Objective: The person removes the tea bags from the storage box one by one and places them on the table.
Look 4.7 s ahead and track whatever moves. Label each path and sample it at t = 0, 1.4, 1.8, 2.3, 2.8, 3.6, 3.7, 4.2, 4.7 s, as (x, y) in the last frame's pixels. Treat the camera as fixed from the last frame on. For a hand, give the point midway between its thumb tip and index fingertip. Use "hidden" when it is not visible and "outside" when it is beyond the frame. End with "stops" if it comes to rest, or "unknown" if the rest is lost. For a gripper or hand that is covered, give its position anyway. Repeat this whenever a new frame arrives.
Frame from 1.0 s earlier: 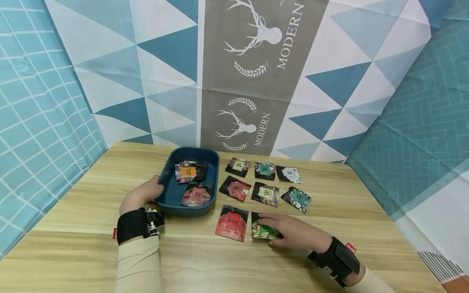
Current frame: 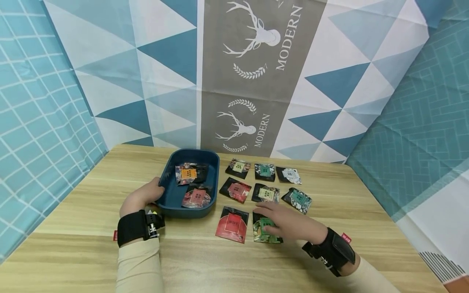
pink-red and black tea bag: (197, 197) (193, 198) (192, 199) (191, 198) (191, 197) (190, 196) (190, 196) (191, 191) (203, 179)
right hand: (254, 223) (190, 195) (187, 196) (187, 194) (189, 192) (187, 190) (186, 189) (187, 182) (201, 175)

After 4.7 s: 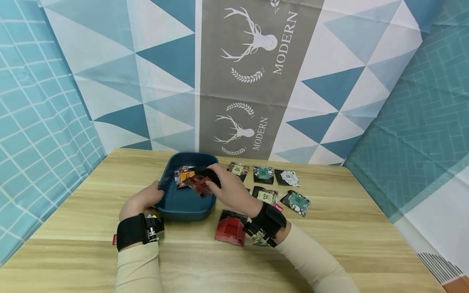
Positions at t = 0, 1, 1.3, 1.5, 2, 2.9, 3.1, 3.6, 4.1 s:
pink-red and black tea bag: (202, 182) (236, 193) (256, 186) (269, 183) (298, 177) (316, 189) stops
right hand: (200, 178) (236, 187) (256, 183) (270, 179) (302, 178) (322, 190) (324, 191) (325, 194) (323, 190)

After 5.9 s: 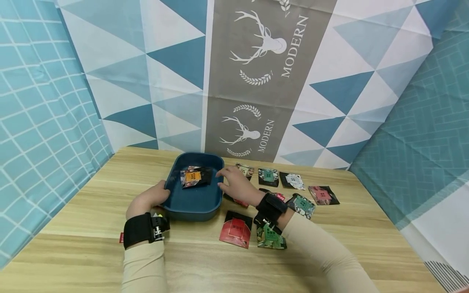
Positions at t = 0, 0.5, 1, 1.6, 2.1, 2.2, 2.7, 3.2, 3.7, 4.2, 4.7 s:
orange and black tea bag: (194, 177) (194, 177) (194, 178) (193, 178) (192, 178) (193, 178) (190, 184) (190, 185) (188, 185) (200, 185) (231, 190)
right hand: (212, 182) (199, 186) (195, 181) (193, 180) (192, 183) (191, 183) (190, 189) (189, 189) (189, 183) (202, 182) (234, 189)

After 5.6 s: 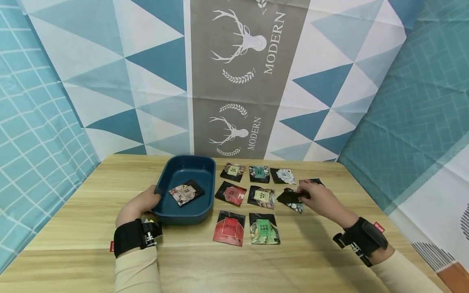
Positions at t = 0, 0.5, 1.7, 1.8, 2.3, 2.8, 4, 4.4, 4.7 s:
orange and black tea bag: (289, 196) (318, 199) (325, 211) stops
right hand: (297, 199) (324, 203) (317, 213) (305, 205) (215, 190) (181, 195) (179, 198) (181, 198) (183, 196)

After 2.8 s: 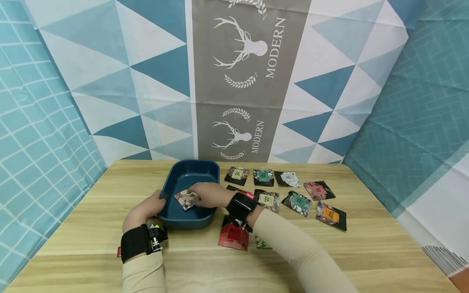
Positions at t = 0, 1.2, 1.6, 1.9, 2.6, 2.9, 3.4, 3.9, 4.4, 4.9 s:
beige floral and black tea bag: (188, 198) (187, 203) (187, 204) (191, 201) (228, 201) (252, 212) (260, 216) (262, 219) (269, 219) hidden
right hand: (186, 199) (184, 202) (186, 202) (187, 199) (226, 202) (250, 213) (259, 218) (260, 220) (269, 222) unknown

